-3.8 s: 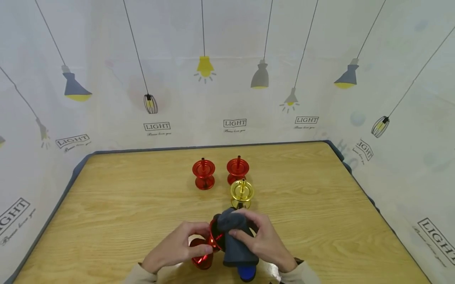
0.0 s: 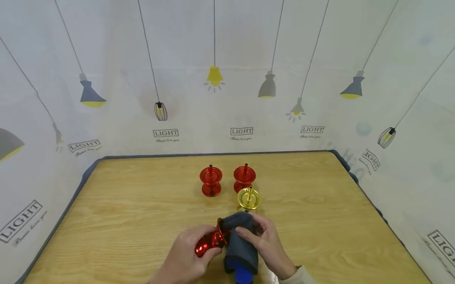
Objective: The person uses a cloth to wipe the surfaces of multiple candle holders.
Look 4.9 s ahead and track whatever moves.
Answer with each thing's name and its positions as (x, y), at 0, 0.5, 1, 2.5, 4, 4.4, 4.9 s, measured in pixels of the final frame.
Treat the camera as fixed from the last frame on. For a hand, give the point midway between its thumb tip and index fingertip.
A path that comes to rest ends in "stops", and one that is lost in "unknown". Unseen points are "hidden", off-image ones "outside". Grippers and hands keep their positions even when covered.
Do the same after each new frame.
shiny red candle holder: (215, 238) (216, 237) (216, 234) (217, 248) (219, 236) (217, 249) (216, 239)
gray and blue cloth: (241, 245) (241, 243) (242, 242) (244, 246) (244, 243) (249, 242) (239, 233)

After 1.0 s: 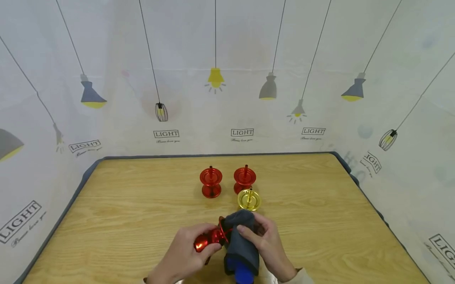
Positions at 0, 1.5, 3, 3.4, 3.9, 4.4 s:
shiny red candle holder: (216, 236) (217, 250) (219, 238) (216, 251) (216, 241) (217, 242)
gray and blue cloth: (242, 245) (244, 248) (244, 246) (249, 244) (239, 235) (241, 238)

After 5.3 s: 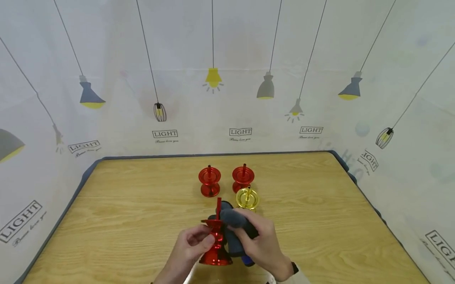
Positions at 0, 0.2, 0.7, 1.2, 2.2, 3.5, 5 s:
gray and blue cloth: (236, 230) (235, 234) (233, 224) (235, 229) (234, 231) (235, 221) (241, 225)

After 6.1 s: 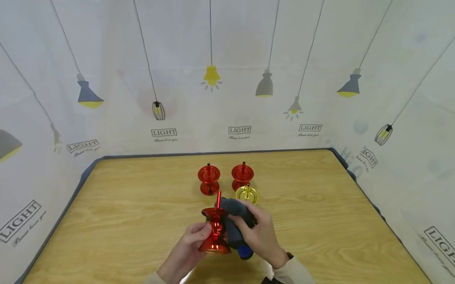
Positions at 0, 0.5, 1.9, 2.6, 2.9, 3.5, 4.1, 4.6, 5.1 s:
shiny red candle holder: (216, 228) (217, 227) (218, 234) (218, 230) (216, 232) (221, 229) (222, 230) (216, 231) (203, 220)
left hand: (220, 222) (222, 221) (225, 227) (222, 221) (220, 224) (224, 221) (223, 225) (219, 222) (209, 214)

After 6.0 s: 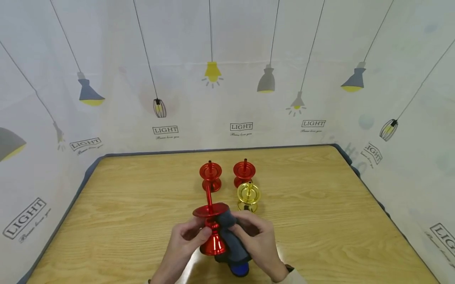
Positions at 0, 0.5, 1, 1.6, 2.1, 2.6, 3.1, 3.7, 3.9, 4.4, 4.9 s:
shiny red candle holder: (212, 225) (210, 214) (211, 213) (214, 214) (214, 215) (214, 214) (216, 215) (215, 214) (216, 218) (217, 212) (218, 216)
gray and blue cloth: (234, 240) (229, 228) (229, 230) (233, 228) (232, 232) (231, 229) (233, 233) (233, 227) (235, 234) (235, 226) (237, 233)
left hand: (216, 216) (215, 210) (211, 205) (218, 210) (215, 209) (218, 209) (217, 210) (218, 206) (217, 207) (224, 206) (220, 207)
right hand: (230, 216) (226, 210) (228, 204) (230, 209) (230, 208) (228, 209) (232, 207) (231, 208) (233, 207) stops

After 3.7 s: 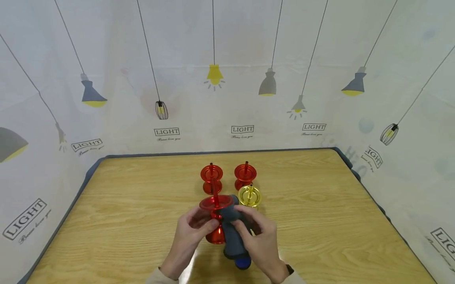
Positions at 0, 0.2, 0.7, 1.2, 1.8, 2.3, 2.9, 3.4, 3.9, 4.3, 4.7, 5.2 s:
gray and blue cloth: (235, 230) (237, 236) (236, 229) (238, 235) (234, 231) (234, 235) (238, 234) (236, 237) (236, 238) (234, 237) (236, 240) (232, 235)

